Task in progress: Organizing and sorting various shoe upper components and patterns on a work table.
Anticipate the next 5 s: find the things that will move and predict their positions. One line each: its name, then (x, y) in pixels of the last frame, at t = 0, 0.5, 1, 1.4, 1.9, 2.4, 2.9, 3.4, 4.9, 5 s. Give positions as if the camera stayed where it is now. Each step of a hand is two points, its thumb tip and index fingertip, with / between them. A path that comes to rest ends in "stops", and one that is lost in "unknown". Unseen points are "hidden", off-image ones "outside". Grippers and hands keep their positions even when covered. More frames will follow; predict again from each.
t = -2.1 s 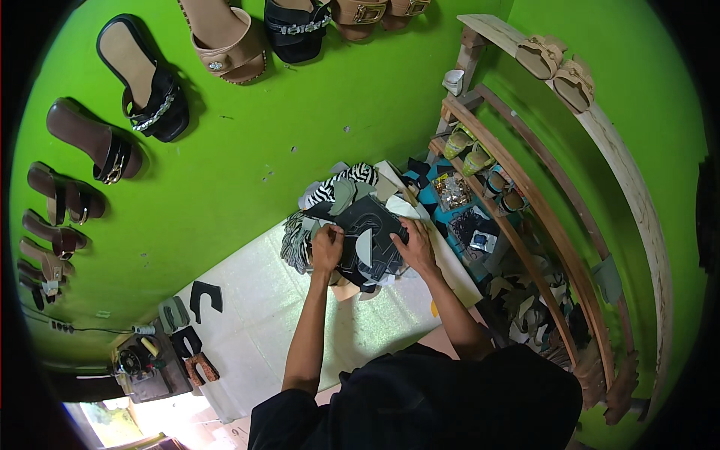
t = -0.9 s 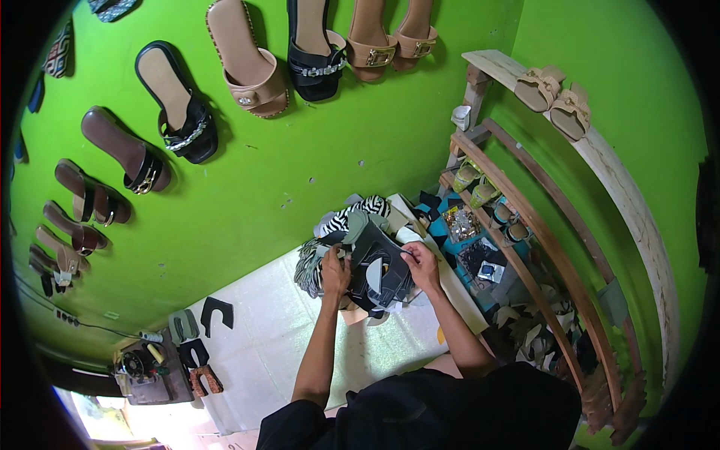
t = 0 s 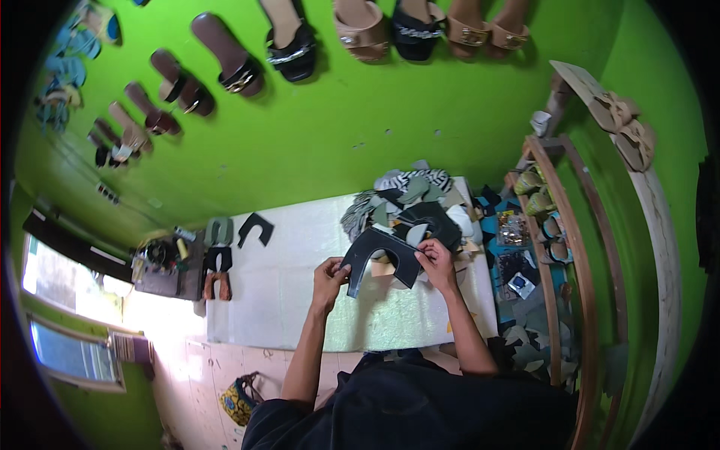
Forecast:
black U-shaped leather shoe upper: (379, 240) (312, 287) (264, 314) (242, 298) (227, 269) (228, 262) (233, 253) (248, 221) (263, 223) (266, 223)
left hand: (349, 268)/(348, 262) (292, 317)/(284, 309) (248, 340)/(244, 332) (229, 324)/(223, 314) (214, 295)/(210, 286) (213, 277)/(213, 271) (219, 268)/(220, 263) (233, 242)/(233, 237) (257, 245)/(249, 232) (259, 247)/(250, 232)
right hand: (417, 255)/(420, 247) (355, 298)/(355, 289) (303, 323)/(301, 318) (277, 305)/(275, 301) (254, 281)/(253, 273) (248, 281)/(249, 272) (251, 273)/(252, 264) (264, 241)/(264, 230) (265, 247)/(279, 229) (268, 247)/(281, 230)

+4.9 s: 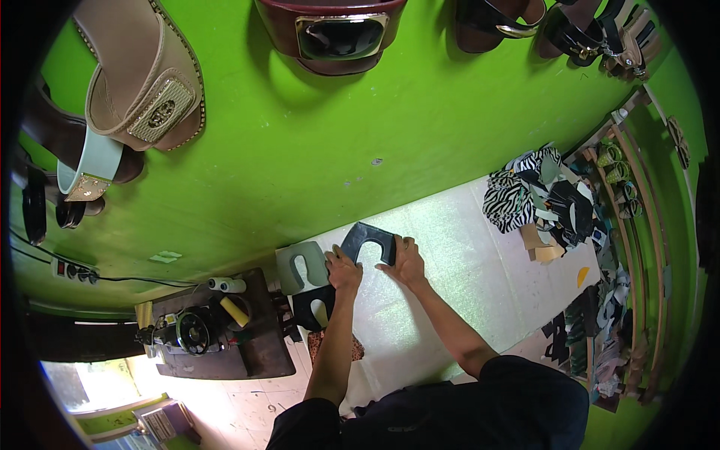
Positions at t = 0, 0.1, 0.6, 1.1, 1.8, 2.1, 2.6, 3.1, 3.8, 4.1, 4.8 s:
left hand: (357, 265)/(337, 250) (358, 266)/(336, 249) (357, 265)/(337, 252) (357, 265)/(336, 251) (359, 315)/(351, 300) (371, 333)/(367, 311) (457, 343)/(457, 324) (546, 336)/(542, 319) (581, 275)/(574, 262) (582, 247)/(575, 239) (580, 222)/(572, 215)
right hand: (382, 266)/(399, 236) (385, 265)/(400, 236) (384, 262)/(398, 237) (382, 262)/(398, 237) (399, 305)/(415, 277) (426, 331)/(444, 302) (505, 351)/(523, 327) (567, 346)/(578, 326) (597, 287)/(605, 271) (599, 261)/(606, 245) (583, 214)/(586, 199)

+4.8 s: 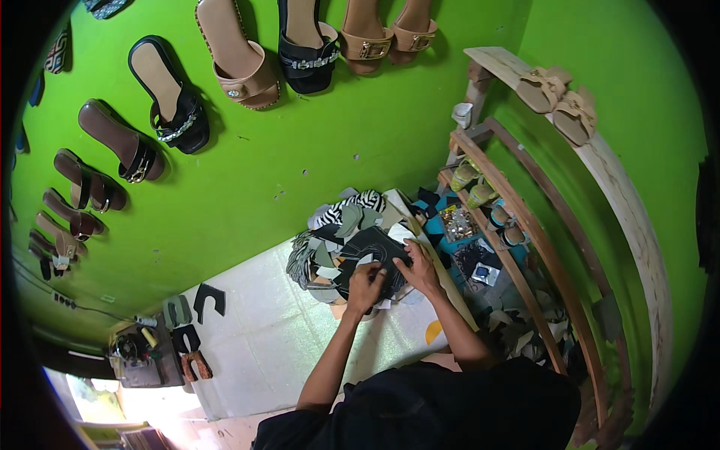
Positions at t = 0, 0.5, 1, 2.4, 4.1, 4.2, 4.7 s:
black U-shaped leather shoe upper: (381, 246) (376, 248) (375, 248) (317, 309) (213, 370) (214, 357) (204, 362)
left hand: (382, 274)/(377, 266) (392, 287)/(385, 272) (395, 292)/(386, 274) (299, 329)/(291, 325) (185, 373)/(178, 367) (179, 378)/(173, 374) (194, 367)/(188, 359)
right hand: (396, 262)/(407, 241) (395, 264)/(400, 252) (395, 263)/(402, 251) (337, 301)/(336, 296) (231, 375)/(229, 368) (225, 368)/(225, 361) (210, 364)/(206, 356)

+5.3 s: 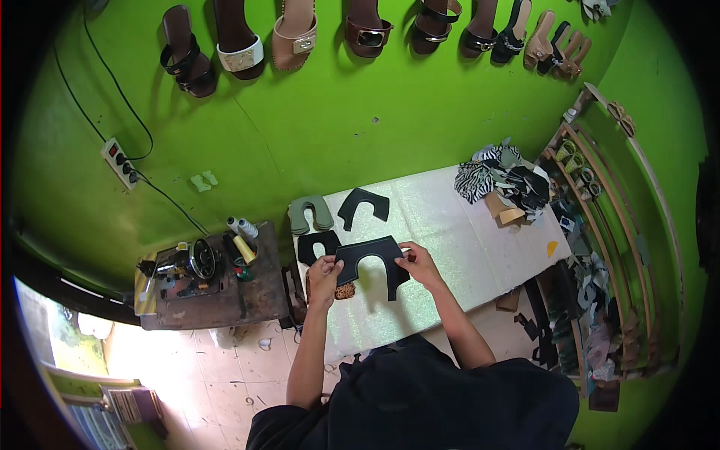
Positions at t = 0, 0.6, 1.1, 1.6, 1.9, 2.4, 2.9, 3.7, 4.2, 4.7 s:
black U-shaped leather shoe upper: (372, 249) (373, 247) (404, 238) (403, 224) (401, 216) (385, 239) (383, 219) (370, 214) (370, 196) (367, 198)
left hand: (342, 264)/(337, 258) (354, 248)/(352, 241) (391, 261)/(398, 253) (359, 241)/(341, 234) (369, 262)/(356, 262) (358, 260)/(353, 258) (349, 242)/(336, 238) (345, 235)/(342, 233) (343, 215)/(340, 204) (343, 222)/(344, 211)
right hand: (395, 263)/(396, 249) (394, 257)/(397, 237) (406, 243)/(404, 233) (405, 236)/(405, 236) (398, 238)/(396, 233) (393, 238)/(392, 237) (388, 221)/(385, 213) (392, 238)/(393, 228) (390, 221)/(390, 215) (385, 223)/(386, 217)

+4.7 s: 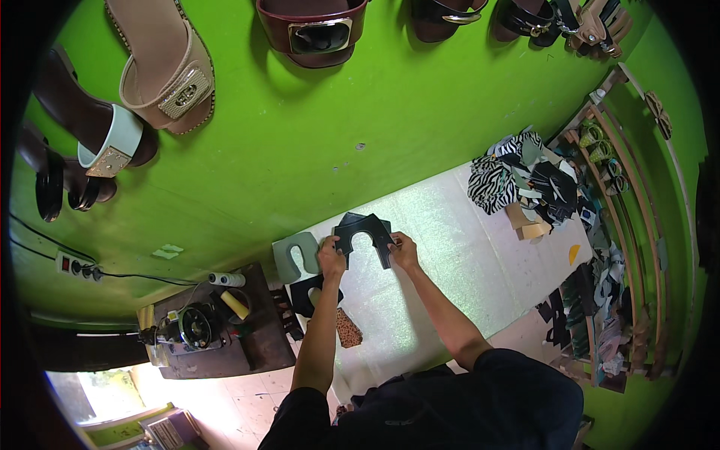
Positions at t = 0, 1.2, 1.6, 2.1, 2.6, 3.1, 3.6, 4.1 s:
left hand: (339, 252)/(337, 239) (366, 273)/(361, 259) (417, 297)/(418, 277) (512, 308)/(507, 286) (555, 291)/(547, 274) (564, 249)/(554, 235) (562, 220)/(550, 211) (562, 208)/(553, 202)
right hand: (388, 245)/(389, 237) (404, 274)/(412, 254) (471, 303)/(483, 283) (548, 311)/(554, 294) (573, 294)/(578, 279) (581, 257)/(585, 243) (574, 224)/(576, 212) (561, 195)/(564, 186)

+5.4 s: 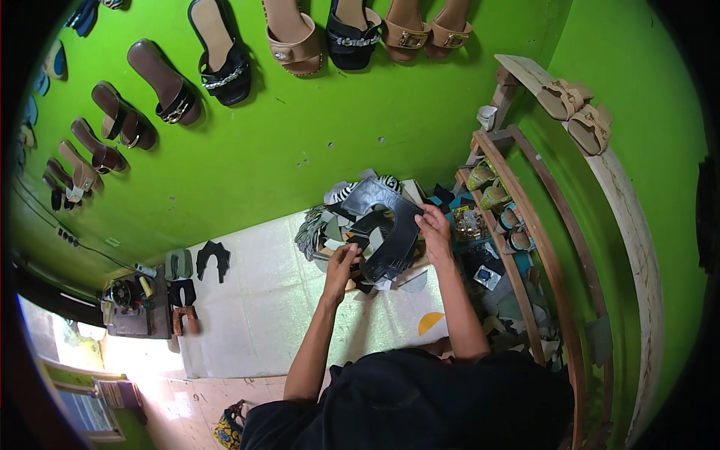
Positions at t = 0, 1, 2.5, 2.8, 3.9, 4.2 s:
black U-shaped leather shoe upper: (397, 209) (321, 255) (213, 339) (199, 322) (198, 297) (201, 287)
left hand: (354, 248)/(358, 247) (285, 294)/(285, 296) (208, 361)/(202, 353) (193, 344)/(188, 337) (187, 312)/(185, 303) (188, 299)/(187, 292)
right hand: (416, 218)/(419, 208) (343, 255)/(339, 245) (243, 347)/(238, 329) (230, 331)/(226, 315) (224, 322)/(218, 311) (225, 312)/(220, 301)

